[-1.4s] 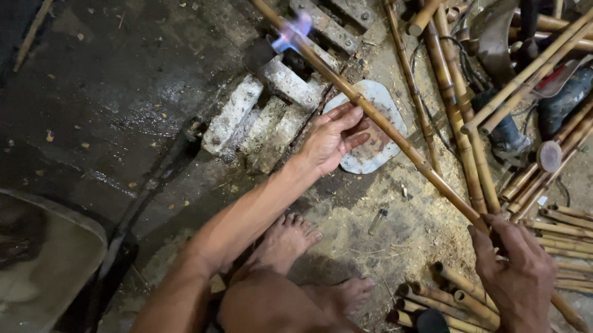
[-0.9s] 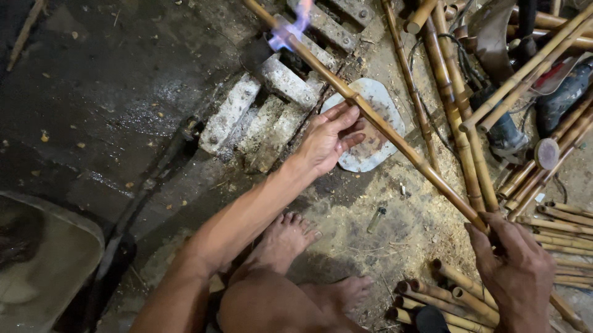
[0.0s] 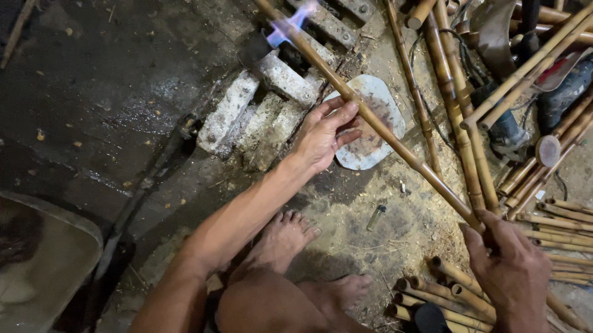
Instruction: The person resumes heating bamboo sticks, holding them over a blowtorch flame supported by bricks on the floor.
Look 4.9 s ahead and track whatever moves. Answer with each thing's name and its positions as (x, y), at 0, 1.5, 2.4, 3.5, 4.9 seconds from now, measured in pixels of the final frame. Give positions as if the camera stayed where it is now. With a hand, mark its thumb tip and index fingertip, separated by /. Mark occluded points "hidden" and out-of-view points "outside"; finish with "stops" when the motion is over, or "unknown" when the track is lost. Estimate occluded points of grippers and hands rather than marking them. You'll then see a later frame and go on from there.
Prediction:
long scorched bamboo stick: (389, 137) (394, 95) (409, 114) (514, 152) (438, 126)
left hand: (353, 111)/(351, 102) (414, 113)/(416, 112) (371, 83)/(374, 63) (436, 182)/(433, 181) (420, 146)/(409, 129)
right hand: (465, 227)/(478, 212) (505, 179)/(507, 185) (482, 206)/(474, 199) (491, 175)/(490, 156) (449, 226)/(458, 203)

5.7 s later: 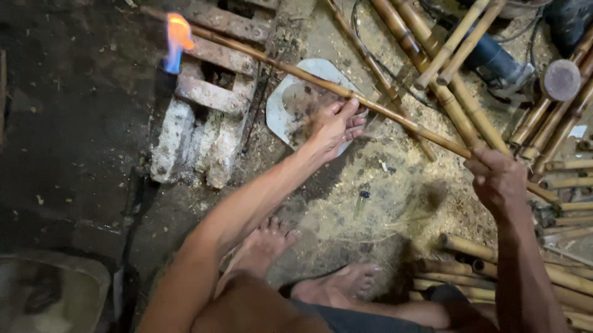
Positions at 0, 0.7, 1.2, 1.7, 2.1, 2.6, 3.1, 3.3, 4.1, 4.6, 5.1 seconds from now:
long scorched bamboo stick: (357, 98) (354, 92) (364, 101) (373, 91) (383, 94) (376, 101) (365, 105) (335, 126) (287, 116) stops
left hand: (357, 105)/(359, 105) (356, 109)/(358, 102) (370, 85)/(365, 68) (356, 44)/(375, 41) (363, 41)/(382, 30) (366, 44)/(381, 46) (358, 42)/(368, 52) (331, 56)/(344, 51) (281, 120)/(286, 112) (268, 114)/(272, 104) (269, 115)/(272, 103)
right hand: (473, 155)/(469, 154) (473, 155)/(470, 159) (358, 183)/(362, 153) (396, 145)/(361, 117) (407, 141)/(369, 115) (400, 155)/(380, 133) (384, 157)/(360, 127) (337, 206)/(316, 181) (377, 168)/(379, 157) (374, 172)/(376, 157) (375, 172)/(378, 158)

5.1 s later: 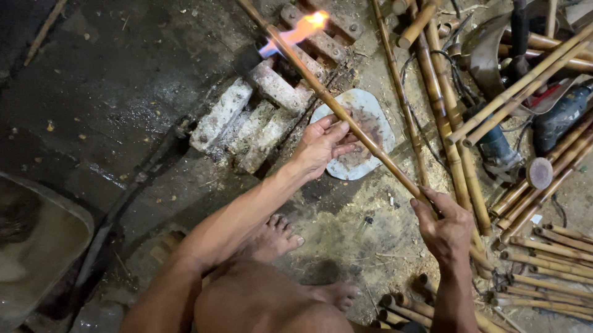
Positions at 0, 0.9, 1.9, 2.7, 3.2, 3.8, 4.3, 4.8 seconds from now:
left hand: (347, 124)/(347, 115) (348, 125)/(347, 114) (341, 117)/(339, 112) (340, 116)/(340, 111) (339, 116)/(339, 106) (338, 112)/(331, 111) (338, 113)/(336, 107) (338, 113)/(337, 106)
right hand: (414, 200)/(422, 189) (414, 202)/(420, 190) (407, 205)/(411, 194) (404, 204)/(409, 194) (401, 203)/(410, 191) (405, 211)/(404, 199) (401, 206)/(410, 189) (401, 207)/(411, 191)

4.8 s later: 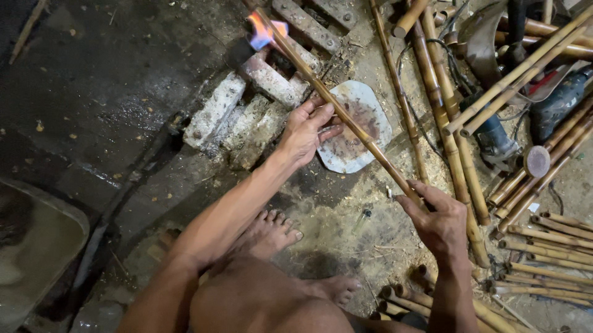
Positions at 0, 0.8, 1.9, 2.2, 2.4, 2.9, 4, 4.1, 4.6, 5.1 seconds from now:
long scorched bamboo stick: (352, 125) (387, 119) (391, 119) (394, 112) (399, 109) (462, 134) (503, 135) (502, 134) (502, 135) (522, 129)
left hand: (333, 105)/(332, 97) (383, 115)/(384, 114) (356, 89)/(354, 70) (372, 117)/(368, 122) (410, 150)/(397, 142) (470, 100)/(459, 109) (332, 195)/(335, 191) stops
right hand: (398, 198)/(408, 182) (454, 173)/(447, 173) (450, 183)/(446, 182) (464, 165)/(460, 168) (424, 171)/(419, 168) (453, 212)/(443, 178) (490, 189)/(472, 160) (489, 189)/(472, 160) (495, 188)/(473, 159) (519, 186)/(489, 157)

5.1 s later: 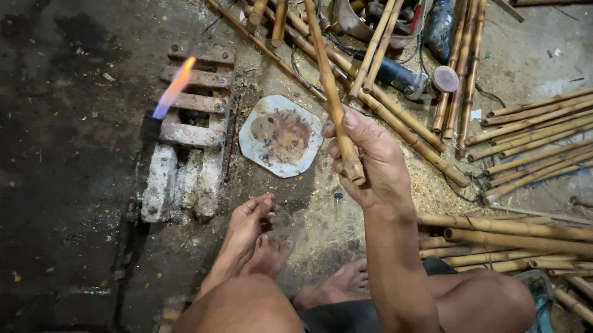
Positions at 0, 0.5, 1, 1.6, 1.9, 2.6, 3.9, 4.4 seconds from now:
long scorched bamboo stick: (327, 79) (327, 85) (326, 87) (325, 90) (324, 90) (322, 94) (317, 104) (232, 128)
right hand: (347, 119)/(331, 109) (344, 124)/(329, 112) (341, 129)/(328, 115) (339, 132)/(328, 116) (339, 134)/(328, 119) (335, 139)/(326, 122) (327, 157)/(322, 135) (317, 220)/(309, 198)

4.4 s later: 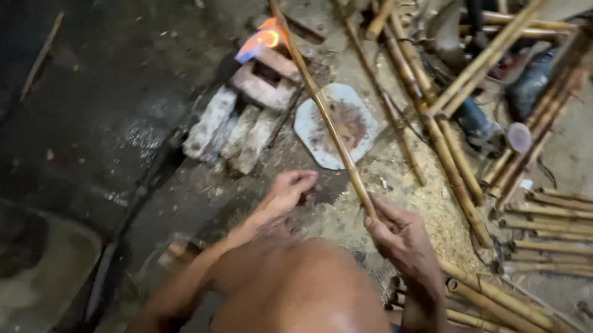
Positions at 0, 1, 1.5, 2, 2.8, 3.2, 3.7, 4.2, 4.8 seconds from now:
long scorched bamboo stick: (320, 102) (282, 107) (288, 110) (290, 108) (291, 108) (290, 106) (296, 109) stops
left hand: (314, 178)/(319, 177) (286, 177)/(287, 177) (283, 176)/(286, 178) (279, 177)/(282, 178) stops
right hand: (367, 222)/(363, 198) (357, 215)/(355, 201) (358, 220)/(362, 203) (376, 206)/(381, 186) (374, 205)/(374, 190) (375, 205)/(379, 214) (376, 211)/(382, 192) (373, 218)/(376, 210) (365, 226)/(369, 198)

